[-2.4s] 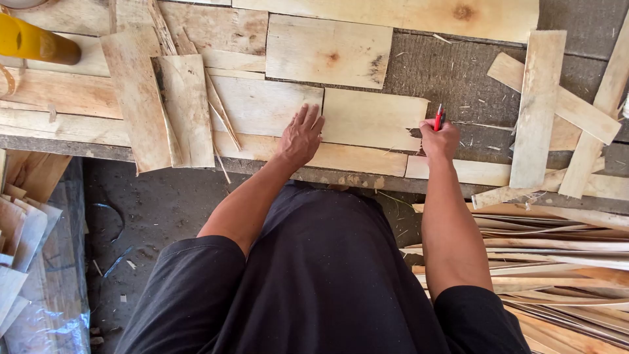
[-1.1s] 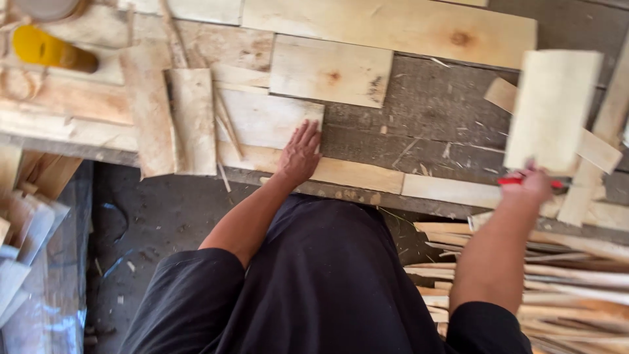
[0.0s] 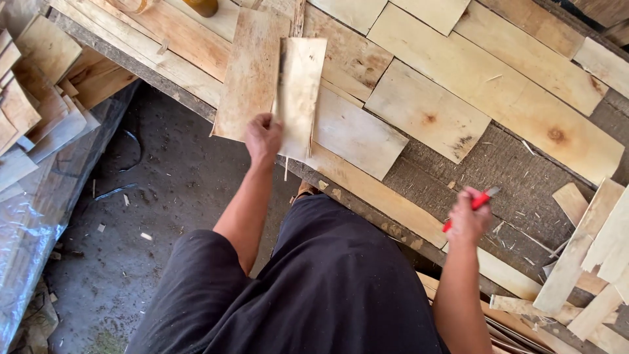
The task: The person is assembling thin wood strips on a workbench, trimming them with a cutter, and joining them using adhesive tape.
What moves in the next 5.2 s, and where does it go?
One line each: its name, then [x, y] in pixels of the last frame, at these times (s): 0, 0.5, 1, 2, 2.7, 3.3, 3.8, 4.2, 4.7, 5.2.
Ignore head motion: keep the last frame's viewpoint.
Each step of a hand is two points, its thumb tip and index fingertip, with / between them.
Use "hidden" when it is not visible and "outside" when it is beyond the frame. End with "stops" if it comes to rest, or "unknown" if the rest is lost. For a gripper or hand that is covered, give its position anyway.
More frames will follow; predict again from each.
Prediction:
red utility cutter: [474, 206] [400, 171] [523, 246] [511, 188] [499, 253] [440, 241] [497, 226] [477, 203] [481, 199] [486, 222]
veneer sheet with curled edge: [300, 96] [382, 130] [573, 223] [598, 242] stops
long brownish veneer sheet: [250, 75] [250, 75] [250, 79] [404, 121] [440, 192] [480, 119] [413, 164] [399, 172] stops
left hand: [279, 122]/[275, 120] [352, 154]/[344, 151] [221, 138]/[214, 139] [324, 107]/[323, 104] [388, 129]/[384, 139] [461, 173]/[476, 158] [420, 194]/[458, 191] [412, 203]/[440, 191] stops
right hand: [461, 192]/[466, 189] [383, 169]/[388, 170] [541, 230]/[544, 239] [502, 173]/[516, 165] [490, 235]/[498, 232] [443, 228]/[440, 223] [482, 235]/[508, 222] [470, 217]/[489, 198] [464, 221]/[485, 196] [479, 230]/[491, 219]

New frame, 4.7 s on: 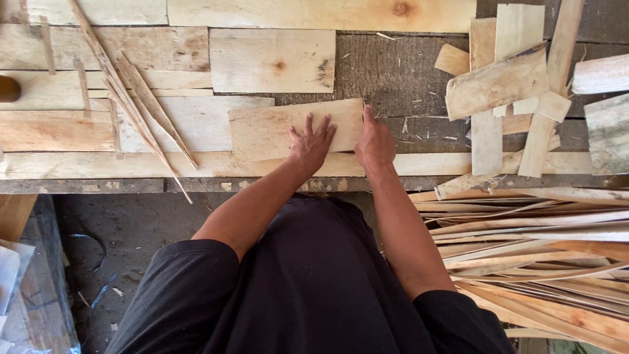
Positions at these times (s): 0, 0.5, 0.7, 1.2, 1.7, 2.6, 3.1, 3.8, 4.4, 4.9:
red utility cutter: [368, 110] [384, 128] [412, 122] [369, 129] [423, 124] [439, 119] [420, 118] [421, 116] [419, 115] [424, 116]
long brownish veneer sheet: [296, 130] [297, 130] [302, 116] [275, 55] [327, 114] [361, 122] [345, 124] stops
left hand: [317, 148]/[334, 123] [318, 150]/[334, 123] [319, 134]/[329, 108] [274, 81]/[273, 69] [234, 95]/[221, 77] [265, 121]/[268, 115] [261, 136]/[277, 118] [279, 139]/[279, 113] stops
right hand: [366, 139]/[370, 105] [383, 139]/[388, 123] [393, 128]/[397, 128] [361, 130]/[359, 131] [402, 130]/[412, 119] [421, 127]/[428, 119] [404, 125]/[412, 119] [404, 123]/[412, 118] [403, 124]/[408, 121] [411, 123]/[412, 121]

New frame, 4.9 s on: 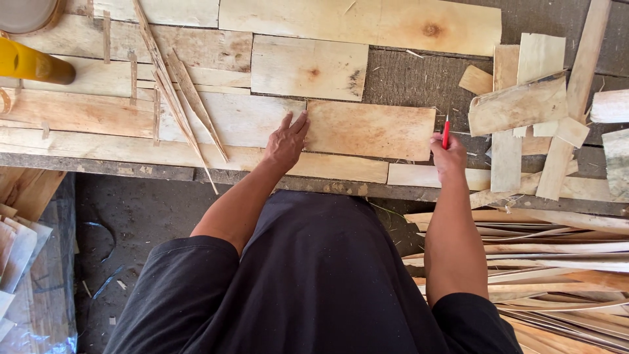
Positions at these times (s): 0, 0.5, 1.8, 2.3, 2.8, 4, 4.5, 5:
red utility cutter: [446, 133] [582, 129] [449, 134] [449, 133] [447, 133] [449, 133] [450, 130] [446, 128]
long brownish veneer sheet: [370, 130] [463, 105] [377, 135] [374, 132] [372, 132] [373, 130] [373, 128] [370, 126]
left hand: [306, 144]/[308, 119] [306, 149]/[306, 124] [319, 166]/[311, 123] [313, 151]/[311, 125] [307, 145]/[312, 124] [314, 151]/[312, 124] [313, 148]/[312, 120] [309, 149]/[309, 121]
right hand: [433, 139]/[434, 136] [544, 116]/[564, 118] [439, 140]/[442, 141] [435, 141]/[436, 143] [431, 142]/[435, 143] stops

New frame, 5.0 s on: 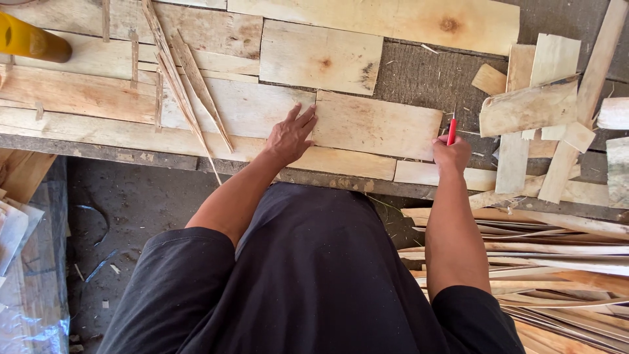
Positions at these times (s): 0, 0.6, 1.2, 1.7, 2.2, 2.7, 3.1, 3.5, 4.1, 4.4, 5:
red utility cutter: [452, 131] [398, 92] [390, 90] [391, 89] [412, 95] [418, 138] stops
left hand: [313, 145]/[315, 116] [289, 110]/[272, 80] [288, 111]/[271, 79] [287, 110]/[271, 78] [281, 106]/[261, 76] [285, 109]/[270, 78] [285, 78]/[266, 40] [289, 58]/[267, 21] stops
right hand: [434, 140]/[439, 141] [390, 98]/[393, 99] [382, 95]/[384, 91] [382, 95]/[385, 94] [401, 98]/[409, 99] [412, 146]/[426, 143] [409, 110]/[428, 98] [400, 46]/outside [408, 44]/outside stops

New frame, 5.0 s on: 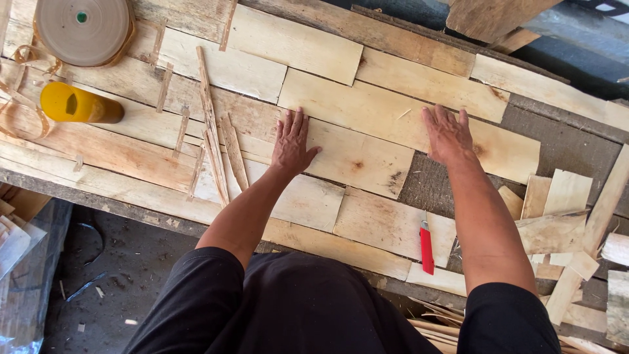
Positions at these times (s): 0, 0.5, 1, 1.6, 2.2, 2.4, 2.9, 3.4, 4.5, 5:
bunch of thin wood slivers: [221, 140] [221, 140] [221, 140] [221, 140] [221, 140] [221, 140] [221, 140] [221, 140] [210, 126] [266, 111]
left hand: [321, 149]/[304, 114] [319, 154]/[304, 117] [319, 155]/[304, 117] [320, 155]/[304, 120] [299, 108]/[276, 66] [298, 111]/[275, 70] [295, 108]/[275, 78] [216, 166]/[193, 164] [200, 161]/[180, 146] [198, 152]/[179, 137]
right hand: [431, 157]/[426, 106] [381, 124]/[390, 86] [332, 120]/[353, 79] [332, 125]/[354, 80] [333, 127]/[353, 84] [333, 127]/[354, 84] [335, 130]/[356, 84] [313, 195]/[322, 168] [238, 181]/[237, 182] [272, 168]/[272, 167]

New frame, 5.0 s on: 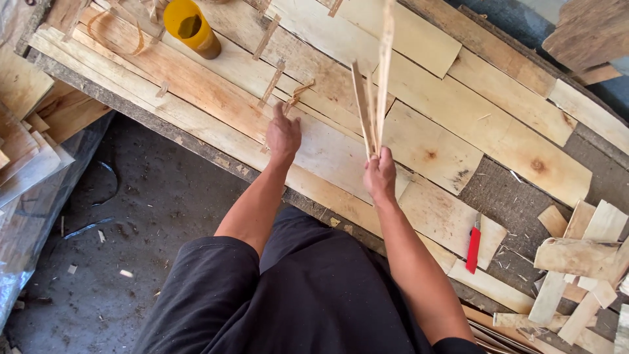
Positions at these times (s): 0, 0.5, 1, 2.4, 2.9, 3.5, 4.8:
bunch of thin wood slivers: [374, 98] [385, 117] [385, 118] [395, 123] [526, 200] [586, 294] [586, 294]
scrap of brown tape: [300, 91] [301, 84] [298, 82] [344, 113] [351, 172] [377, 207] [352, 186]
left hand: [299, 121]/[284, 102] [291, 94]/[291, 95] [288, 85]/[286, 88] [345, 144]/[344, 143] [331, 162]/[331, 163] [342, 183]/[350, 185] [315, 162]/[317, 162]
right hand: [375, 154]/[372, 154] [383, 181]/[392, 174] [379, 182]/[391, 174] [393, 185]/[398, 182] [468, 253]/[472, 248] [508, 268]/[529, 271] [386, 196]/[382, 199]

